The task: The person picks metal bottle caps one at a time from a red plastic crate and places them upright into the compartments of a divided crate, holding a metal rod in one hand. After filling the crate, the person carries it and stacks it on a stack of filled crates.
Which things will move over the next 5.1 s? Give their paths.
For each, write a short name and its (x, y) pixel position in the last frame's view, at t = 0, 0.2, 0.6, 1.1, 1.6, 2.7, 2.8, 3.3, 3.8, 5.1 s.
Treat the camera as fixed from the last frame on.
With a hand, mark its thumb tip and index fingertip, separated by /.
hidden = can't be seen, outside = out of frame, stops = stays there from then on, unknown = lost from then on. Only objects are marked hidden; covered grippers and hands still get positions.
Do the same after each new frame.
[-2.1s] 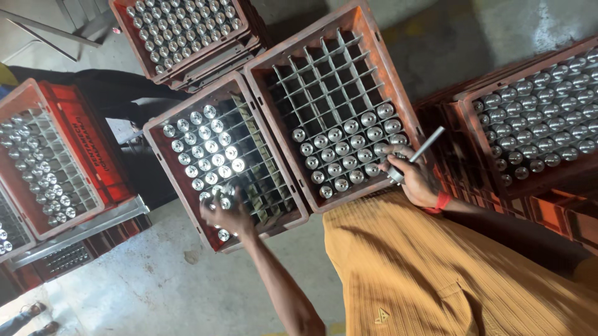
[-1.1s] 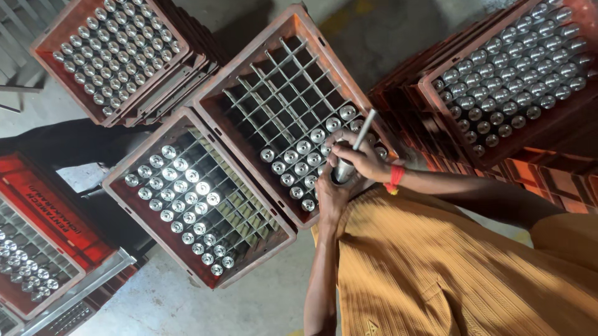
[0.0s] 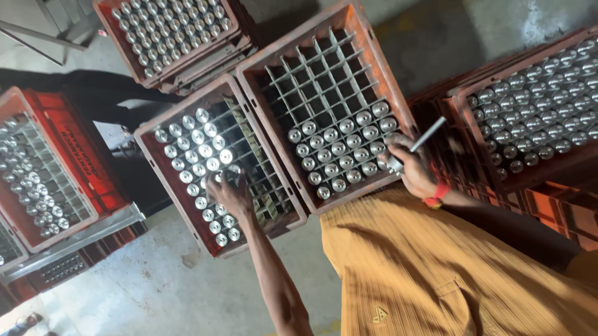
metal rod tool: (417, 144) (426, 151) (386, 145) (391, 139) (417, 130) (392, 150) (385, 143) (386, 144) (433, 123) (389, 139)
metal bottle cap: (232, 172) (219, 200) (348, 179) (360, 177) (324, 121) stops
metal bottle cap: (221, 176) (221, 176) (221, 176) (221, 176) (221, 176) (290, 174) (332, 173) (367, 170) (340, 112) (340, 112)
metal bottle cap: (226, 156) (226, 156) (226, 156) (226, 156) (226, 156) (226, 156) (226, 156) (226, 156) (226, 156) (358, 176)
left hand: (243, 172)/(226, 171) (230, 191)/(212, 195) (355, 186)/(350, 169) (379, 185)/(364, 168) (318, 155)/(316, 141) (308, 166)/(303, 172) (346, 167)/(338, 169) (379, 178)/(356, 155) (342, 139)/(342, 122) (368, 184)/(363, 173)
right hand: (394, 149)/(392, 144) (399, 155)/(397, 149) (357, 151)/(351, 146) (367, 144)/(363, 140) (390, 132)/(388, 128) (366, 158)/(363, 153) (359, 153)/(355, 148) (361, 149)/(358, 145) (404, 122)/(403, 116) (360, 145)/(355, 139)

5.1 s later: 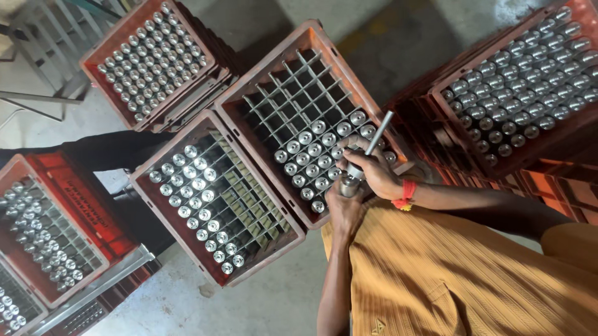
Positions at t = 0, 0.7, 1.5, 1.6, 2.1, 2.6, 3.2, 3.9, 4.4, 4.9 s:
metal rod tool: (373, 144) (414, 109) (401, 145) (403, 146) (371, 150) (376, 160) (422, 119) (404, 138) (375, 151) (371, 160)
metal bottle cap: (349, 185) (332, 135) (334, 115) stops
metal bottle cap: (207, 195) (207, 195) (207, 195) (206, 203) (320, 181) (363, 187) (351, 107) stops
metal bottle cap: (209, 175) (209, 175) (209, 175) (209, 175) (209, 175) (209, 175) (209, 175) (210, 175) (303, 183) (357, 190)
left hand: (362, 190)/(355, 180) (344, 145)/(324, 130) (217, 187)/(201, 190) (215, 192)/(195, 195) (336, 179)/(333, 176) (381, 197)/(370, 182) (347, 139)/(352, 120) (222, 167)/(212, 170) (328, 174)/(323, 181) (375, 199)/(365, 187)
right hand: (346, 154)/(341, 149) (383, 115)/(381, 109) (377, 154)/(373, 149) (379, 155)/(376, 151) (346, 162)/(341, 157) (353, 173)/(347, 171) (393, 122)/(392, 117) (381, 148)/(379, 144) (351, 162)/(346, 158) (347, 173)/(341, 170)

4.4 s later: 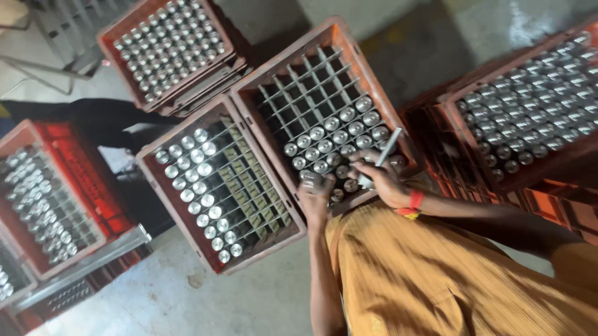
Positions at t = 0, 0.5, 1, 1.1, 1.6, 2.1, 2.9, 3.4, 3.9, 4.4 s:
metal rod tool: (383, 156) (378, 164) (417, 128) (412, 134) (416, 145) (411, 155) (374, 150) (404, 130) (406, 148) (380, 152)
metal bottle cap: (309, 179) (362, 191) (284, 143) (285, 142) (282, 138) stops
metal bottle cap: (205, 169) (205, 169) (205, 169) (205, 169) (205, 169) (202, 207) (360, 183) (293, 134) stops
metal bottle cap: (209, 148) (209, 148) (209, 148) (209, 148) (209, 148) (209, 148) (209, 148) (209, 148) (209, 153) (303, 167)
left hand: (333, 174)/(328, 181) (378, 202)/(369, 190) (285, 152)/(275, 136) (282, 152)/(281, 136) (215, 162)/(196, 165) (215, 210)/(193, 205) (375, 192)/(365, 185) (286, 148)/(286, 131) (220, 149)/(204, 151) (322, 168)/(324, 165)
right hand: (357, 164)/(353, 159) (353, 175)/(348, 171) (389, 130)/(388, 126) (383, 138)/(383, 134) (390, 151)/(391, 146) (387, 160)/(386, 155) (353, 160)/(349, 156) (378, 132)/(377, 128) (383, 154)/(381, 148) (357, 160)/(352, 154)

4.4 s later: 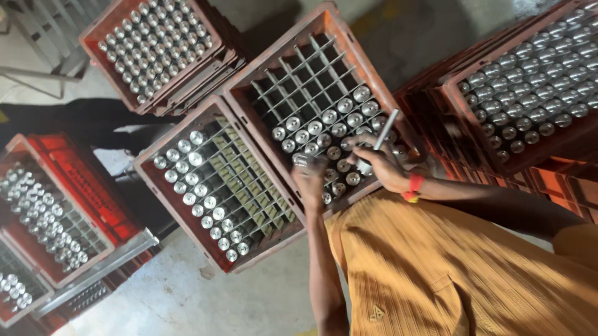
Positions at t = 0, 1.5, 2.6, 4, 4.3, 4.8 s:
metal rod tool: (380, 139) (412, 129) (375, 146) (414, 138) (373, 137) (378, 145)
metal bottle cap: (303, 161) (308, 112) stops
metal bottle cap: (195, 159) (197, 159) (362, 179) (322, 102) stops
metal bottle cap: (196, 137) (196, 137) (196, 137) (196, 182) (326, 174) (365, 178)
left hand: (322, 159)/(324, 156) (205, 150)/(185, 151) (380, 189)/(372, 174) (212, 177)/(189, 176) (338, 177)/(335, 175) (380, 189)/(374, 177)
right hand: (357, 149)/(352, 143) (386, 137)/(385, 131) (352, 160)/(346, 156) (390, 143)/(387, 139) (350, 150)/(345, 144) (356, 156)/(351, 151)

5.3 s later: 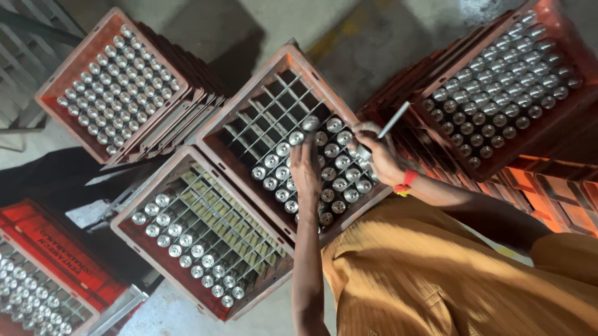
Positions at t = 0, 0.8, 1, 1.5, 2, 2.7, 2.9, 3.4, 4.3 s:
metal rod tool: (384, 130) (387, 153) (382, 153) (349, 158) (401, 110) (415, 132) (399, 138) (395, 147) (362, 147)
metal bottle cap: (163, 200) (158, 221) (179, 256) (335, 196) (316, 154) (318, 112) stops
metal bottle cap: (237, 292) (237, 292) (237, 292) (237, 292) (237, 292) (237, 292) (236, 289) (218, 327) (333, 204)
left hand: (312, 148)/(311, 131) (167, 201)/(144, 211) (193, 237)/(182, 238) (341, 197)/(334, 187) (330, 153)/(309, 145) (255, 269)/(233, 269) (246, 275)/(231, 283) (230, 306)/(214, 314) (346, 201)/(327, 187)
right hand: (359, 135)/(357, 131) (366, 162)/(362, 158) (361, 162)/(358, 158) (326, 169)/(322, 165) (371, 115)/(370, 109) (388, 140)/(385, 135) (374, 150)/(371, 146) (370, 158)/(367, 155) (340, 158)/(337, 153)

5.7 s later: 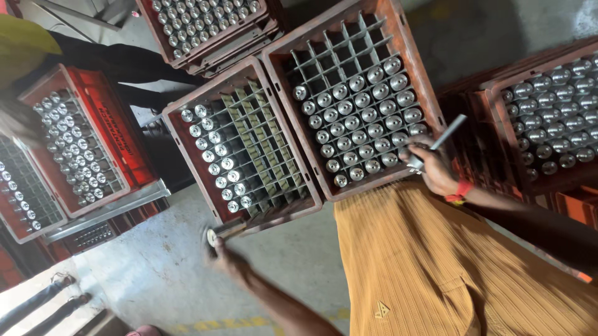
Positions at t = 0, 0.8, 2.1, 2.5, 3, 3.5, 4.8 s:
metal rod tool: (439, 141) (399, 136) (438, 126) (410, 137) (408, 135) (464, 98) (436, 138)
metal bottle cap: (217, 234) (378, 168) (294, 76) stops
metal bottle cap: (246, 202) (246, 202) (243, 205) (291, 159) (379, 157) (294, 84) (287, 57)
left hand: (231, 230)/(221, 222) (389, 185)/(385, 173) (253, 206)/(235, 210) (311, 150)/(309, 162) (385, 162)/(378, 146) (300, 93)/(282, 79) (242, 204)/(223, 203)
right hand: (411, 148)/(410, 143) (374, 145)/(370, 139) (409, 134)/(407, 129) (383, 146)/(380, 141) (378, 133)/(375, 132) (432, 97)/(432, 91) (409, 146)/(406, 141)

